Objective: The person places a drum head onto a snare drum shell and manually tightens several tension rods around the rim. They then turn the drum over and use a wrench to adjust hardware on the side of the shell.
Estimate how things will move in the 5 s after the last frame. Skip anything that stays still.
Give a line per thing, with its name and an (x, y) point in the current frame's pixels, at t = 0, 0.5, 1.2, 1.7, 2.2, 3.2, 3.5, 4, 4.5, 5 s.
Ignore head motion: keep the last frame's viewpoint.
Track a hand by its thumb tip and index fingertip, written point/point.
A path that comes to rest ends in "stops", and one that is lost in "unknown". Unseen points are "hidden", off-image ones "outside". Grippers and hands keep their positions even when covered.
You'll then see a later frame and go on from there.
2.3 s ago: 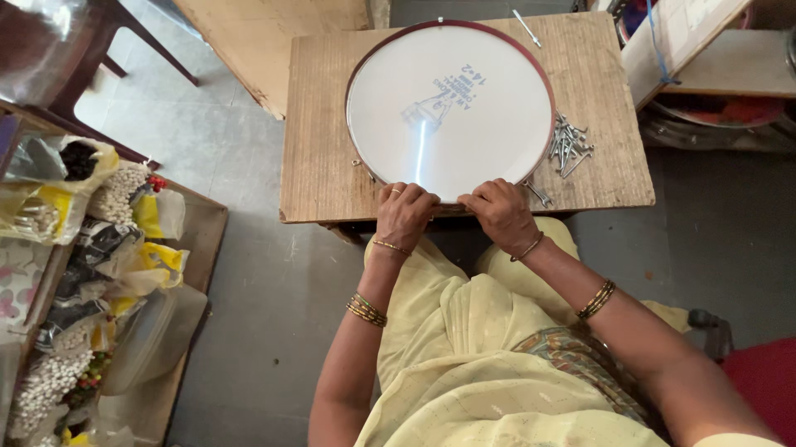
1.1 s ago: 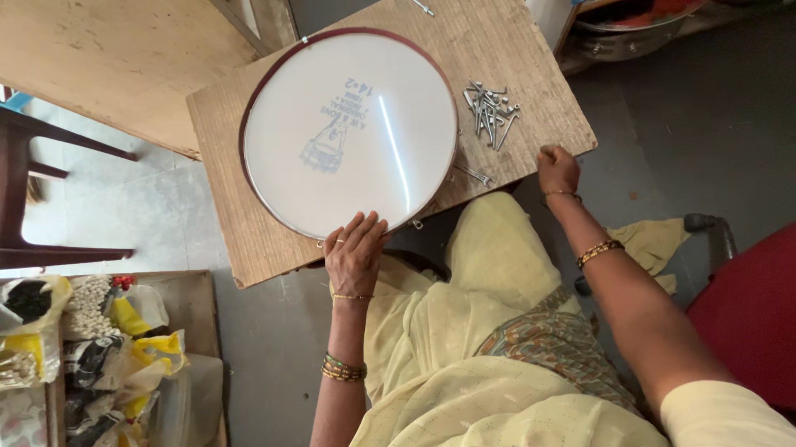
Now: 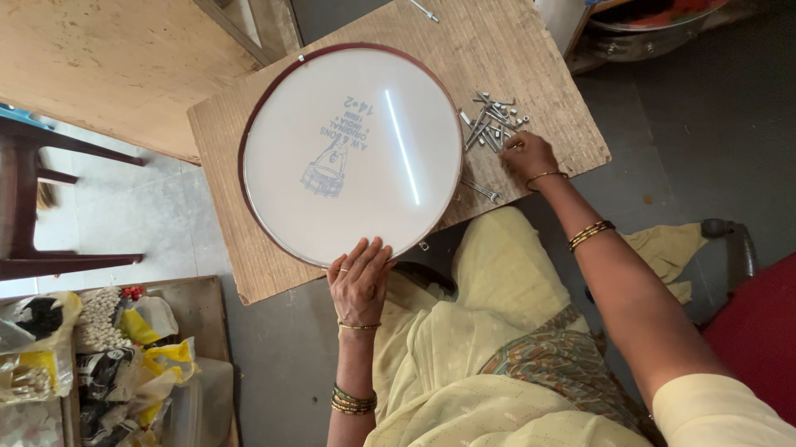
snare drum with white head and red rim: (351, 155) (353, 155) (348, 157) (341, 165) (342, 170) stops
silver tension rod: hidden hidden (502, 152) (461, 218) (446, 229) (429, 234) (433, 223) (418, 244) (399, 254) (399, 252)
left hand: (391, 260)/(387, 247) (392, 260)/(388, 247) (390, 258)/(386, 245) (388, 256)/(383, 244) (374, 265)/(365, 248) (356, 263)/(354, 256) (361, 264)/(360, 255) (376, 258)/(376, 247) stops
right hand: (501, 155)/(510, 149) (500, 137)/(510, 129) (508, 139)/(510, 141) (463, 216)/(457, 210) (449, 230)/(442, 222) (432, 232)/(426, 226) (436, 223)/(430, 217) (422, 244)/(416, 236) (407, 259)/(401, 249) (404, 257)/(401, 249)

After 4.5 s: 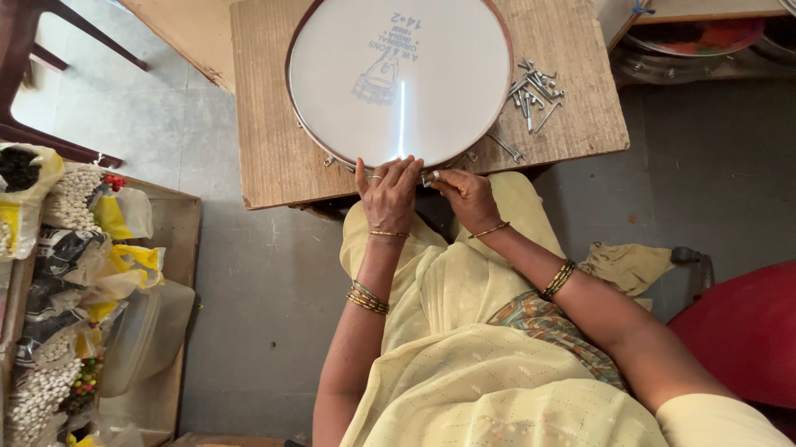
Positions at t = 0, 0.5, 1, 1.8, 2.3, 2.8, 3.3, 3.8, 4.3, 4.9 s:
snare drum with white head and red rim: (399, 72) (400, 73) (401, 71) (404, 62) (415, 55) (414, 47) (415, 51) (414, 57) (424, 60) (423, 61)
left hand: (413, 173)/(418, 159) (414, 173)/(420, 159) (427, 176)/(422, 161) (430, 172)/(426, 155) (432, 169)/(428, 155) (431, 167)/(427, 153) (431, 168)/(428, 154) (431, 170)/(426, 157) (441, 173)/(435, 162) (441, 173)/(434, 161)
right hand: (435, 184)/(431, 174) (433, 181)/(432, 173) (431, 177)/(431, 175) (479, 166)/(477, 164) (558, 128)/(559, 127) (572, 97)/(574, 90) (570, 98)/(566, 99) (509, 152)/(506, 149) (443, 191)/(435, 189) (437, 190)/(431, 189)

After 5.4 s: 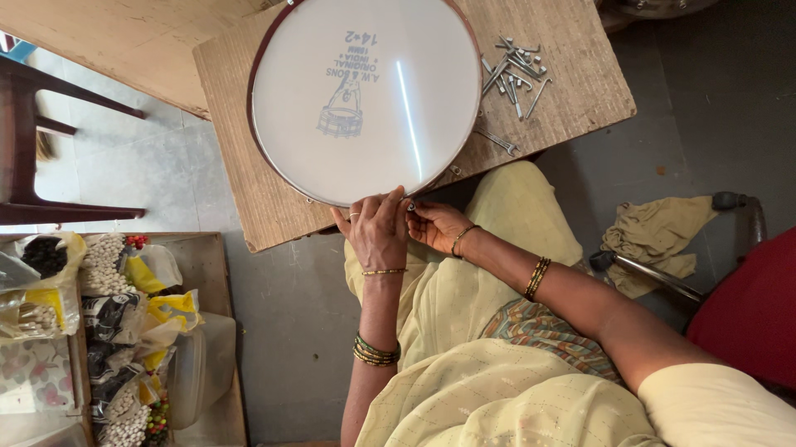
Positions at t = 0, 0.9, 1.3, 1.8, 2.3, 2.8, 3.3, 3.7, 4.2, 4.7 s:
snare drum with white head and red rim: (364, 96) (366, 98) (365, 94) (362, 94) (357, 100) (346, 106) (350, 106) (353, 97) stops
silver tension rod: (410, 207) (410, 206) (411, 205) (413, 199) (415, 194) (416, 188) (414, 194) stops
left hand: (406, 202)/(400, 190) (405, 203)/(404, 191) (405, 203)/(402, 191) (411, 195)/(409, 186) (412, 193)/(409, 183) (399, 200)/(398, 188) (396, 199)/(383, 187) (301, 177)/(259, 182) (301, 183)/(271, 175) (303, 179)/(252, 173)
right hand: (417, 204)/(414, 206) (417, 203)/(412, 206) (416, 202)/(414, 211) (426, 187)/(416, 189) (429, 181)/(420, 181) (433, 182)/(425, 185) (486, 139)/(483, 154) (464, 74)/(469, 66) (460, 85)/(468, 56) (457, 86)/(459, 59)

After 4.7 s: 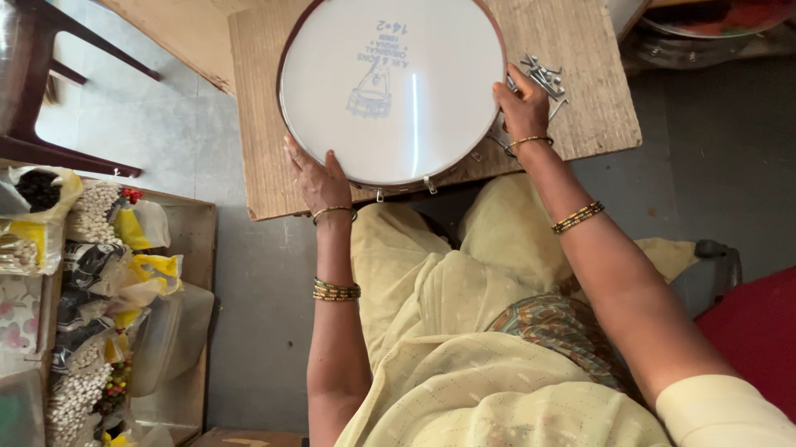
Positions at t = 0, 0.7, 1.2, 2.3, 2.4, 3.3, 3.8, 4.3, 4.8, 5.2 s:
snare drum with white head and red rim: (392, 82) (396, 78) (399, 76) (410, 76) (410, 75) (414, 70) (413, 71) (407, 71) (409, 65) (413, 63)
left hand: (329, 153)/(281, 137) (436, 179)/(429, 170) (436, 178)/(430, 171) (443, 179)/(436, 169) (444, 178)/(437, 169) (449, 175)/(442, 165) stops
right hand: (497, 88)/(503, 63) (497, 83)/(509, 62) (501, 84)/(523, 72) (445, 188)/(441, 187) (446, 187)/(441, 186) (447, 183)/(442, 195) (448, 182)/(443, 190) (448, 184)/(441, 184) (513, 151)/(508, 158) (572, 128)/(576, 127)

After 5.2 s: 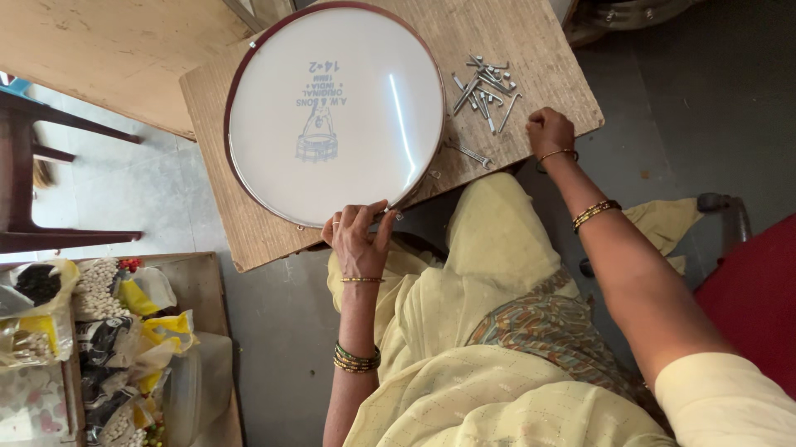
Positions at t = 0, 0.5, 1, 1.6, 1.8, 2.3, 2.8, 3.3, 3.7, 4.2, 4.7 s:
snare drum with white head and red rim: (335, 115) (340, 110) (344, 108) (336, 121) (335, 124) (326, 132) stops
thin metal rod with bent end: (509, 113) (509, 113) (505, 126) (504, 130) (502, 133) stops
left hand: (394, 214)/(384, 204) (396, 211)/(385, 201) (391, 218)/(382, 208) (386, 220)/(377, 211) (386, 221)/(377, 213) (366, 228)/(362, 220) (364, 227)/(362, 217) (372, 229)/(364, 212) (379, 226)/(372, 216) (383, 227)/(377, 219) (387, 225)/(382, 216)
right hand: (528, 124)/(531, 122) (518, 111)/(523, 106) (526, 112)/(521, 108) (529, 118)/(522, 114) (527, 120)/(519, 115) (408, 203)/(400, 185) (392, 206)/(382, 199) (392, 208)/(380, 200) (390, 208)/(381, 199) (404, 221)/(397, 207) (410, 217)/(405, 217)

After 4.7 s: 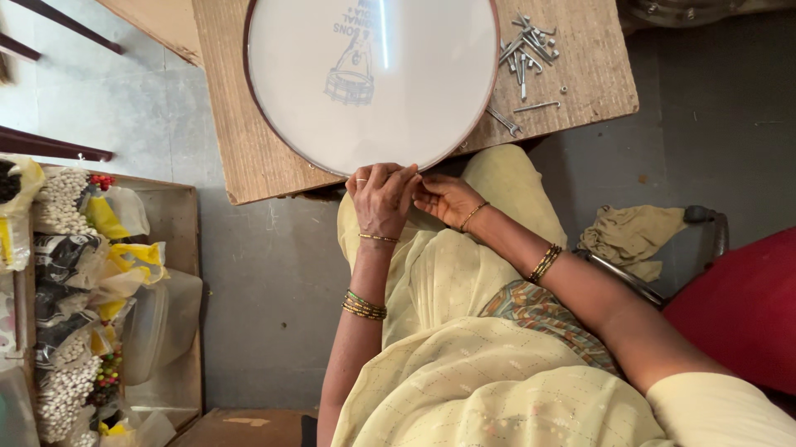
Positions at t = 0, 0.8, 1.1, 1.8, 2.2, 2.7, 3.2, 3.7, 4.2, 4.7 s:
snare drum with white head and red rim: (371, 65) (373, 62) (374, 58) (374, 57) (373, 57) (375, 57) (378, 52) (383, 49) (390, 49) (395, 52)
small metal nut: (563, 89) (563, 89) (563, 89) (563, 89) (563, 89) (563, 89) (563, 89) (563, 89) (528, 119) hidden
left hand: (417, 177)/(413, 167) (419, 168)/(416, 158) (419, 163)/(415, 153) (419, 160)/(415, 150) (418, 161)/(414, 150) (419, 161)/(415, 150) (422, 159)/(418, 149) (427, 157)/(423, 146) (430, 158)/(425, 149) (436, 161)/(431, 149)
right hand: (428, 180)/(422, 179) (426, 179)/(421, 176) (426, 179)/(421, 175) (429, 173)/(422, 173) (430, 174)/(425, 176) (428, 176)/(421, 176) (443, 172)/(434, 172) (573, 105)/(572, 99) (530, 112)/(527, 110) (437, 174)/(432, 173)

